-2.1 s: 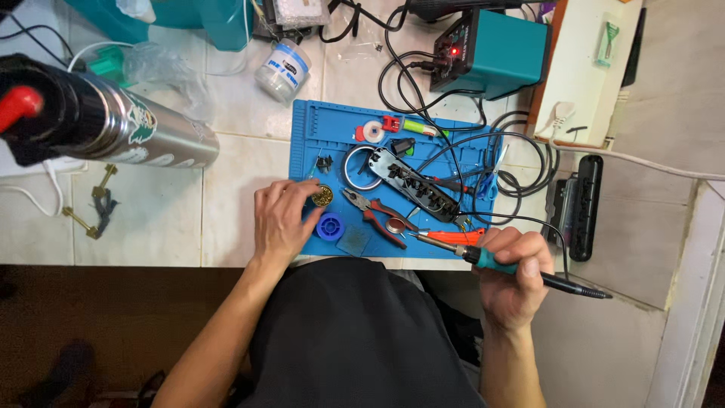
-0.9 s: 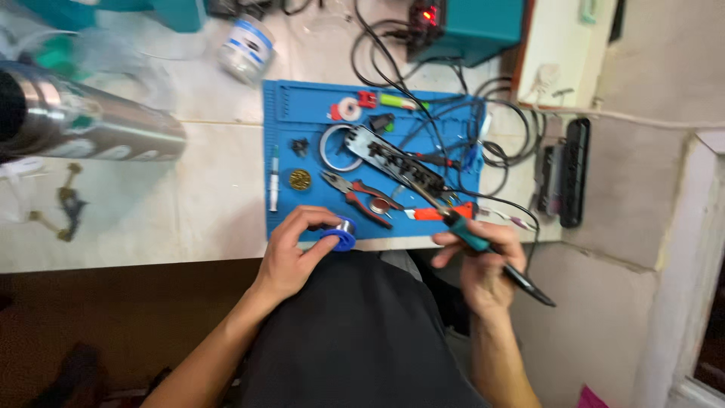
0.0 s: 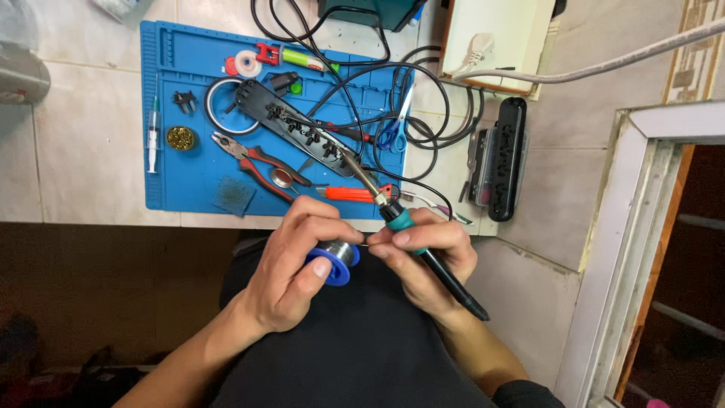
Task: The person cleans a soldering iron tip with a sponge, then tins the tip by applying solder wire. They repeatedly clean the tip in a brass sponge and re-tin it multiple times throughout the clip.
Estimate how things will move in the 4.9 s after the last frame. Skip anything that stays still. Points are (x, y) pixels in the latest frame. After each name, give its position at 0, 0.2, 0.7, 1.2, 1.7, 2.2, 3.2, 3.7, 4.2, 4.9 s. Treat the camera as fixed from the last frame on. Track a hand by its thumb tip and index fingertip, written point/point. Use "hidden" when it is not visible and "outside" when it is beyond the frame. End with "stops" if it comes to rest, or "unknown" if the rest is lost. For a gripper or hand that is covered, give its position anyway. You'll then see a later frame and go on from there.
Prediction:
teal and black soldering iron: (404, 226) (411, 227) (386, 232) (446, 257) (459, 240) (449, 237) (444, 233) (440, 233) stops
blue spool of solder wire: (333, 261) (334, 255) (252, 243) (243, 206) (270, 206) (263, 202) (261, 196) (264, 195) (266, 193) (270, 193)
left hand: (326, 259)/(361, 235) (354, 254)/(362, 237) (280, 235)/(286, 226) (273, 199)/(278, 199) (323, 182)/(317, 183) (315, 179)/(308, 179) (314, 173)/(304, 173) (318, 174)/(308, 174) (321, 171)/(309, 174) (324, 172)/(313, 177)
right hand: (375, 248)/(401, 244) (382, 250)/(408, 251) (360, 259)/(388, 249) (468, 276)/(467, 253) (478, 258)/(479, 239) (468, 257)/(472, 239) (461, 252)/(467, 235) stops

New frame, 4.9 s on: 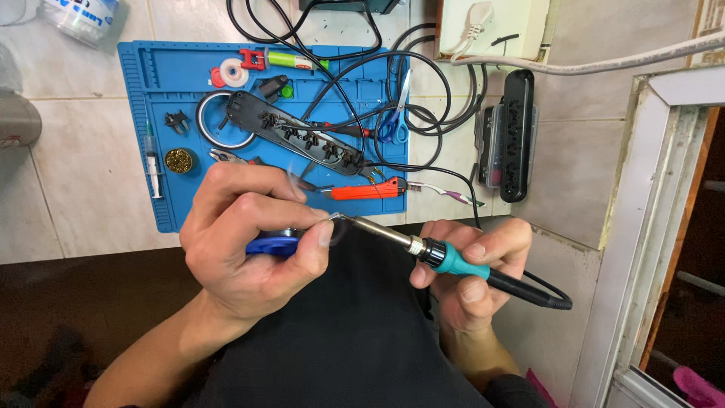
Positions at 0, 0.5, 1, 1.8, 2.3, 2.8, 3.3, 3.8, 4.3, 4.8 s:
teal and black soldering iron: (449, 260) (477, 225) (465, 220) (463, 257) (400, 255) (388, 243) (392, 251) (394, 277) (397, 284) (398, 286)
blue spool of solder wire: (274, 241) (264, 237) (273, 245) (258, 269) (317, 284) (300, 279) (267, 262) (240, 235) (243, 232) (247, 233)
left hand: (326, 212)/(315, 219) (305, 216)/(283, 221) (256, 227)/(270, 229) (299, 244)/(297, 237) (374, 269)/(372, 264) (353, 261)/(339, 261) (308, 248)/(310, 249) (292, 204)/(286, 208) (295, 198)/(289, 206) (299, 197)/(291, 208)
right hand: (473, 282)/(475, 258) (519, 230)/(487, 219) (487, 225)/(476, 215) (464, 279)/(491, 260) (380, 264)/(384, 274) (367, 258)/(373, 261) (377, 259)/(379, 273) (377, 279)/(385, 293) (378, 287)/(391, 301) (378, 285)/(390, 303)

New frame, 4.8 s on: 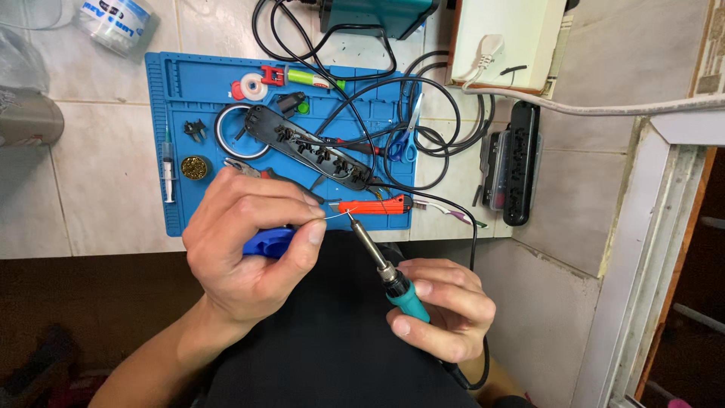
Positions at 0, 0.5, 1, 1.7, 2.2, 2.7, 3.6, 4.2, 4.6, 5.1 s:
teal and black soldering iron: (407, 301) (412, 298) (413, 296) (411, 296) (409, 297) (409, 299) (409, 298) (429, 290) (466, 258) (462, 246)
blue spool of solder wire: (270, 243) (267, 240) (269, 239) (275, 237) (279, 239) (282, 238) (284, 238) (275, 230) (278, 241) (261, 273)
left hand: (320, 210)/(313, 221) (317, 208)/(309, 218) (319, 208)/(311, 219) (323, 207)/(316, 218) (328, 209)/(320, 217) (331, 206)/(323, 217) (335, 209)/(325, 218) (320, 203)/(312, 210) (298, 222)/(301, 224) (297, 255)/(299, 250)
right hand: (387, 300)/(399, 318) (389, 300)/(405, 314) (391, 299)/(407, 312) (391, 303)/(408, 314) (393, 304)/(407, 316) (392, 310)/(409, 318) (394, 309)/(408, 316) (422, 318)/(431, 309) (473, 278)/(481, 255) (487, 264)/(475, 252)

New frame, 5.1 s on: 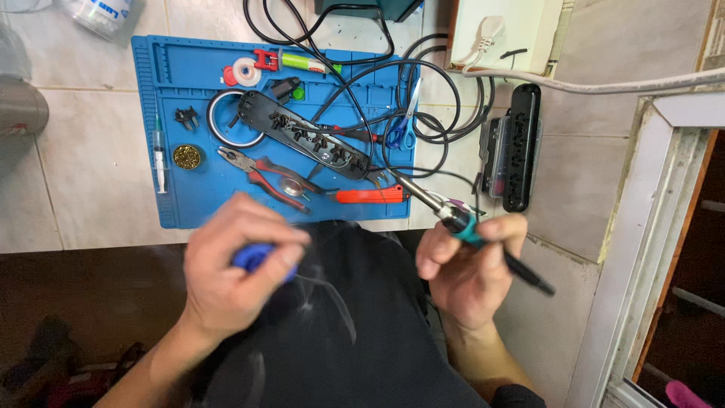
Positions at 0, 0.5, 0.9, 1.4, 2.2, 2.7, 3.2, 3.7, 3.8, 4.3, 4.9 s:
teal and black soldering iron: (468, 230) (390, 262) (364, 263) (337, 262) (398, 235) (414, 245) (422, 247) (418, 247) (416, 247) (411, 250) (407, 251)
blue spool of solder wire: (262, 261) (300, 295) (285, 298) (255, 293) (168, 283) (199, 278) (208, 271) (208, 269) (209, 268) (210, 262) (213, 263)
left hand: (298, 242)/(300, 238) (354, 294)/(337, 291) (333, 297)/(321, 295) (299, 294)/(286, 284) (224, 258)/(223, 264) (249, 240)/(241, 246) (255, 235)/(251, 238) (258, 235)/(254, 238) (258, 232)/(254, 236) (266, 226)/(256, 232) (266, 227)/(256, 234)
right hand: (494, 248)/(481, 237) (369, 291)/(399, 283) (344, 298)/(367, 283) (317, 290)/(345, 282) (417, 242)/(405, 229) (440, 255)/(418, 242) (444, 256)/(427, 243) (439, 259)/(427, 243) (439, 258)/(426, 243) (428, 263)/(427, 247) (424, 268)/(424, 251)

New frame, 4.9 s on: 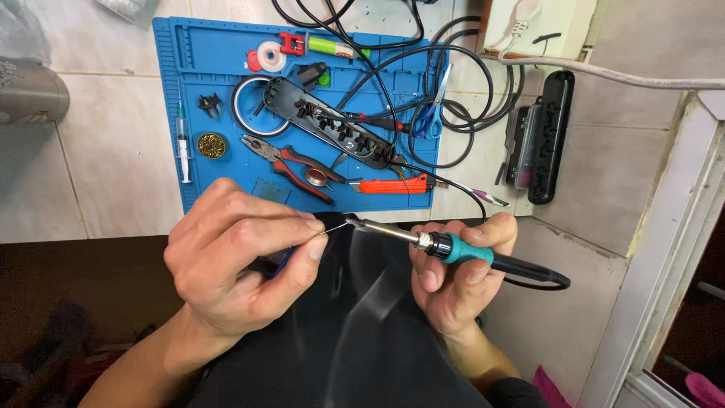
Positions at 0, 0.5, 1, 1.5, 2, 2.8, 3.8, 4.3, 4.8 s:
teal and black soldering iron: (457, 249) (456, 251) (455, 252) (463, 257) (461, 276) (449, 272) (434, 276) (452, 289) (453, 287)
blue spool of solder wire: (272, 262) (278, 258) (279, 258) (259, 224) (299, 278) (270, 287) (309, 293) (233, 291) (238, 275)
left hand: (322, 226)/(313, 232) (326, 221)/(318, 231) (329, 222)/(320, 229) (309, 218)/(304, 216) (313, 248)/(316, 255) (332, 269)/(332, 258) (367, 288)/(363, 283) (305, 240)/(289, 247) (303, 215)/(289, 230)
right hand: (479, 268)/(471, 248) (480, 269)/(470, 249) (480, 268)/(469, 251) (504, 271)/(474, 258) (477, 294)/(476, 271) (430, 290)/(442, 310) (406, 269)/(421, 285) (453, 321)/(473, 312) (460, 322)/(473, 304)

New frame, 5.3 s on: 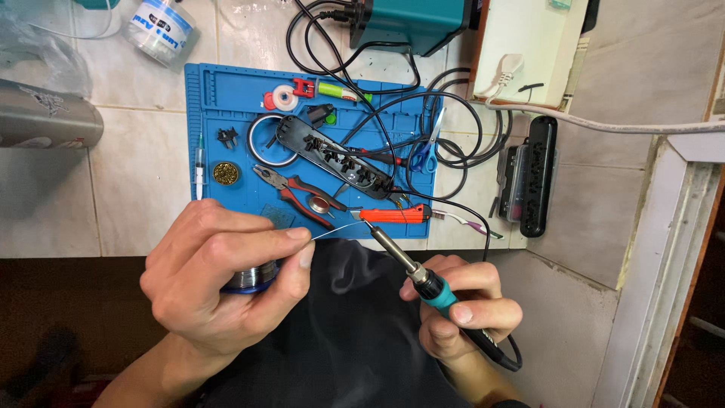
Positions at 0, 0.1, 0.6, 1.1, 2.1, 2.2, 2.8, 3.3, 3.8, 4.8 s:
teal and black soldering iron: (441, 297) (440, 297) (436, 295) (435, 292) (428, 289) (428, 288) (426, 271) (401, 242) (348, 256) (305, 227)
blue spool of solder wire: (249, 278) (249, 277) (254, 274) (259, 269) (269, 258) (270, 258) (259, 237) (228, 237) (231, 232) (229, 216)
left hand: (306, 226)/(293, 236) (304, 224)/(294, 235) (308, 223)/(298, 233) (313, 221)/(303, 228) (324, 217)/(313, 223) (327, 217)/(315, 223) (305, 205)/(298, 208) (261, 219)/(256, 217) (255, 222)/(252, 220) (218, 197)/(211, 192)
right hand: (445, 327)/(460, 315) (444, 327)/(458, 315) (439, 323)/(455, 314) (438, 318)/(453, 309) (433, 317)/(446, 307) (432, 316)/(446, 307) (437, 293)/(444, 279) (417, 246)/(414, 236) (348, 274)/(360, 269) (302, 241)/(316, 235)

